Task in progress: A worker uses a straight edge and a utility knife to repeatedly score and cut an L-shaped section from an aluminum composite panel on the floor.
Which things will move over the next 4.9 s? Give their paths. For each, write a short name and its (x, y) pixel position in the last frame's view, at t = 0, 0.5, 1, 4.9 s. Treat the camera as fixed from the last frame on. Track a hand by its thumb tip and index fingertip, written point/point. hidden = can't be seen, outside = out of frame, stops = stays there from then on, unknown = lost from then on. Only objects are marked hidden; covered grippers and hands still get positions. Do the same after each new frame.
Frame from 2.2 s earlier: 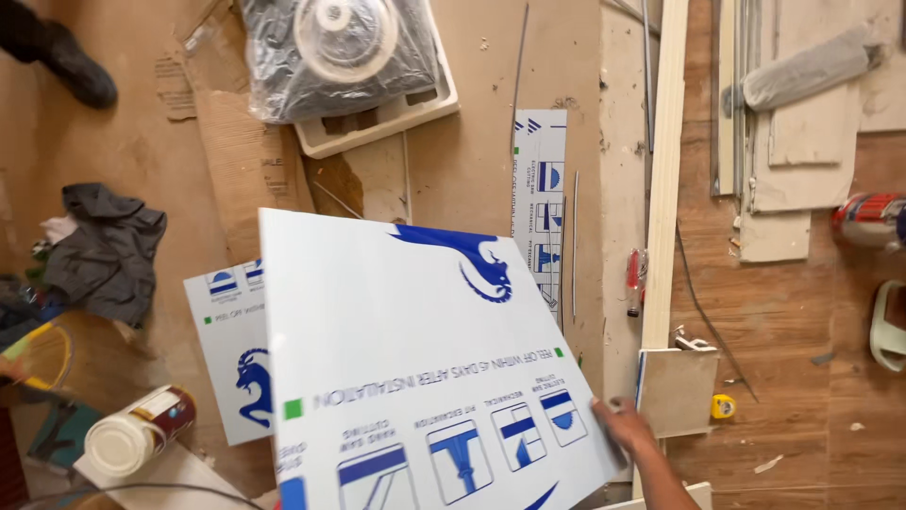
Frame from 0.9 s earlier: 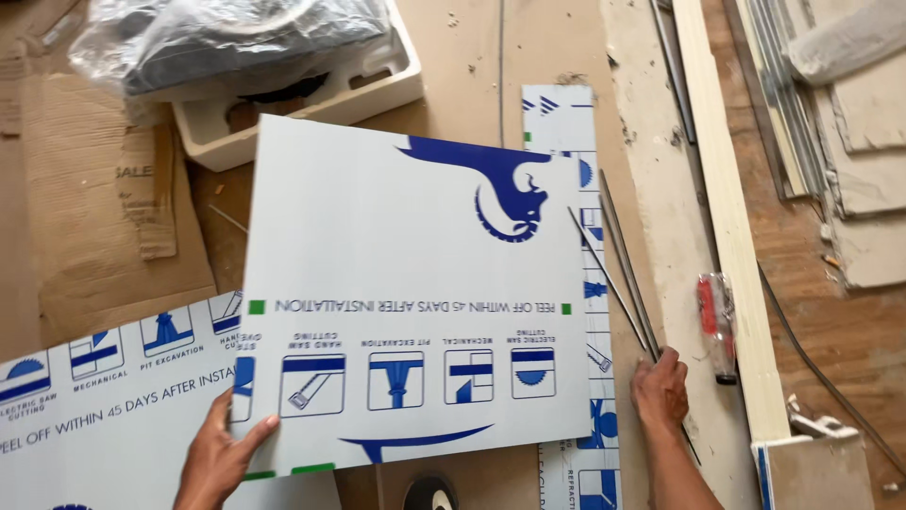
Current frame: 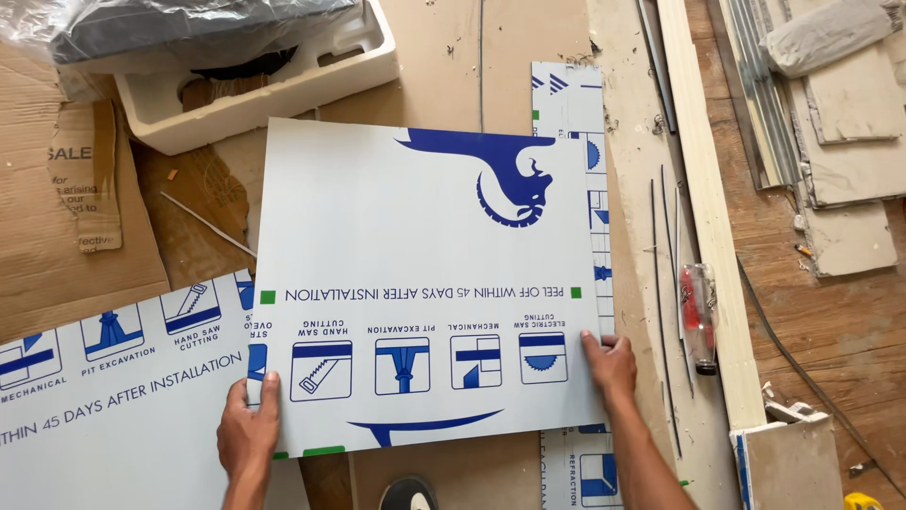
white composite panel with partial blue goat logo: (425, 283) (434, 273) (464, 262) hidden
white composite panel with full blue goat logo and green letters: (120, 411) (120, 411) (120, 411) (454, 275)
left hand: (268, 368)/(250, 379) (269, 366)/(252, 370) (278, 397)/(246, 361) unknown
right hand: (586, 328)/(604, 337) (570, 339)/(597, 332) (570, 342)/(602, 335) (601, 335)/(626, 327)

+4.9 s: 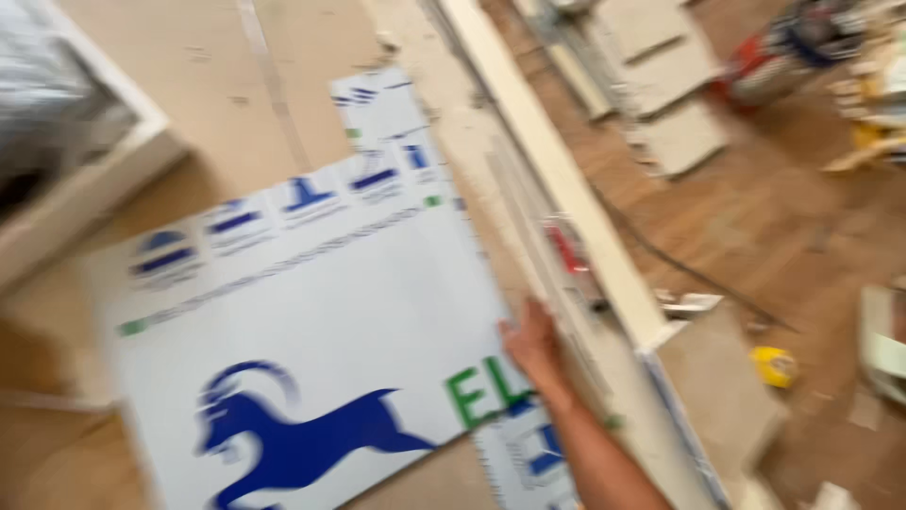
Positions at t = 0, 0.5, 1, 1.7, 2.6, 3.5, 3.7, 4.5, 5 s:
white composite panel with full blue goat logo and green letters: (304, 347) (378, 272) (307, 336) (296, 333) (301, 326) (309, 327) (306, 322) (308, 318) (313, 316)
right hand: (503, 322)/(526, 301) (500, 358)/(510, 330) (507, 368)/(523, 331) (507, 386)/(519, 352) (515, 402)/(538, 397) (527, 406)/(520, 388) (524, 404)/(519, 388) (526, 406)/(526, 381) (489, 318)/(495, 316)

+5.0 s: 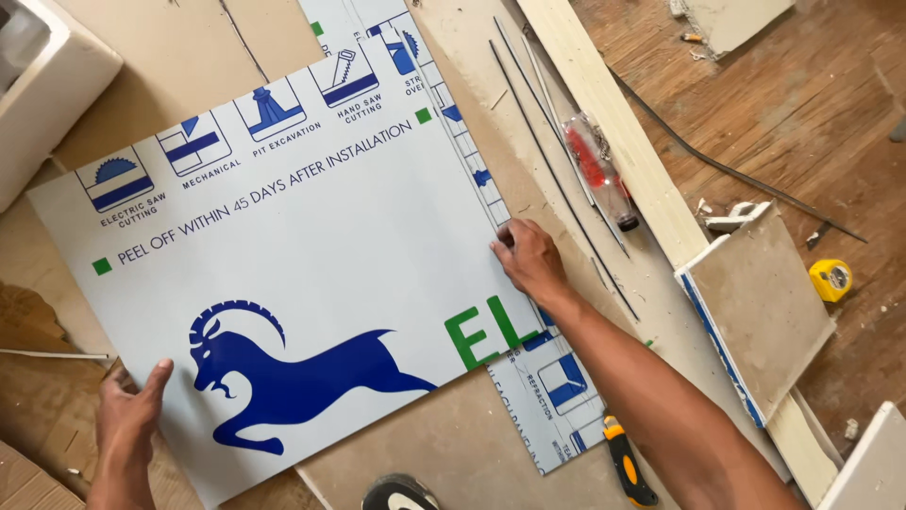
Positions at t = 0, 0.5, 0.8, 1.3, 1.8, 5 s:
left hand: (168, 357)/(131, 374) (166, 332)/(118, 357) (166, 333)/(124, 357) (165, 329)/(100, 344) (375, 328)/(361, 275) unknown
right hand: (493, 246)/(500, 244) (485, 225)/(492, 222) (486, 225)/(492, 221) (487, 226)/(494, 207) (615, 351)/(611, 330) unknown

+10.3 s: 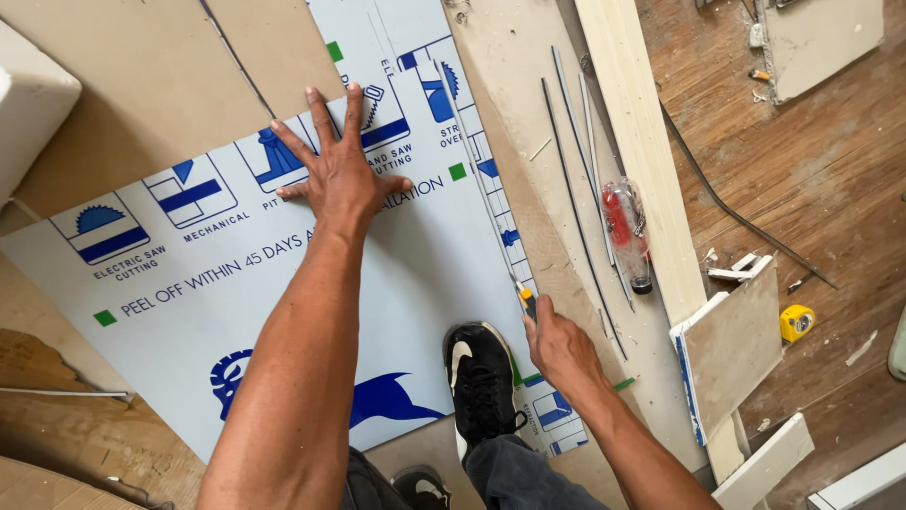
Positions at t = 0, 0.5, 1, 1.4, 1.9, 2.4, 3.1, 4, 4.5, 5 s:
yellow and black utility knife: (528, 302) (531, 308) (549, 366) (575, 419) (543, 205) (457, 84) (452, 84) (563, 406) (503, 133) (453, 86)
left hand: (412, 188)/(351, 84) (483, 264)/(456, 171) (484, 261)/(453, 165) (486, 260)/(454, 164) (447, 254)/(416, 156) (439, 251)/(410, 148) (445, 246)/(413, 146) (450, 244)/(414, 140) (443, 254)/(415, 148) (442, 255)/(417, 146)
right hand: (524, 322)/(538, 316) (528, 326)/(541, 311) (548, 386)/(557, 377) (579, 444)/(587, 440) (533, 224)/(547, 221) (452, 80)/(470, 86) (444, 88)/(464, 89) (560, 406)/(566, 413) (490, 144)/(506, 149) (449, 92)/(464, 89)

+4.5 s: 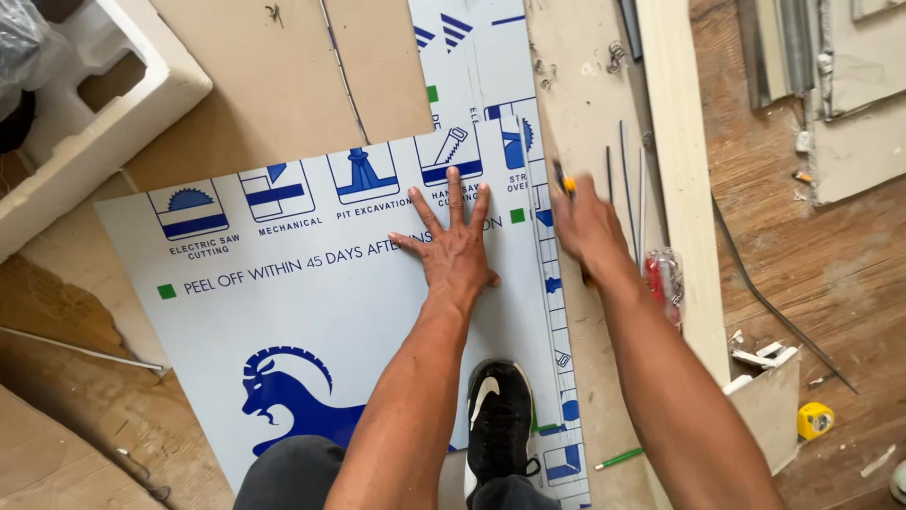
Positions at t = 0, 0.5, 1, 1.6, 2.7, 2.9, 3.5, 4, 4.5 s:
yellow and black utility knife: (569, 188) (531, 140) (543, 249) (589, 401) (532, 186) (552, 315) (579, 306) (530, 143) (535, 206)
right hand: (557, 196)/(567, 202) (528, 145)/(538, 143) (543, 264)/(549, 262) (574, 409)/(585, 414) (533, 194)/(541, 197) (549, 324)/(555, 319) (569, 306)/(579, 317) (529, 144)/(535, 149) (532, 208)/(544, 214)

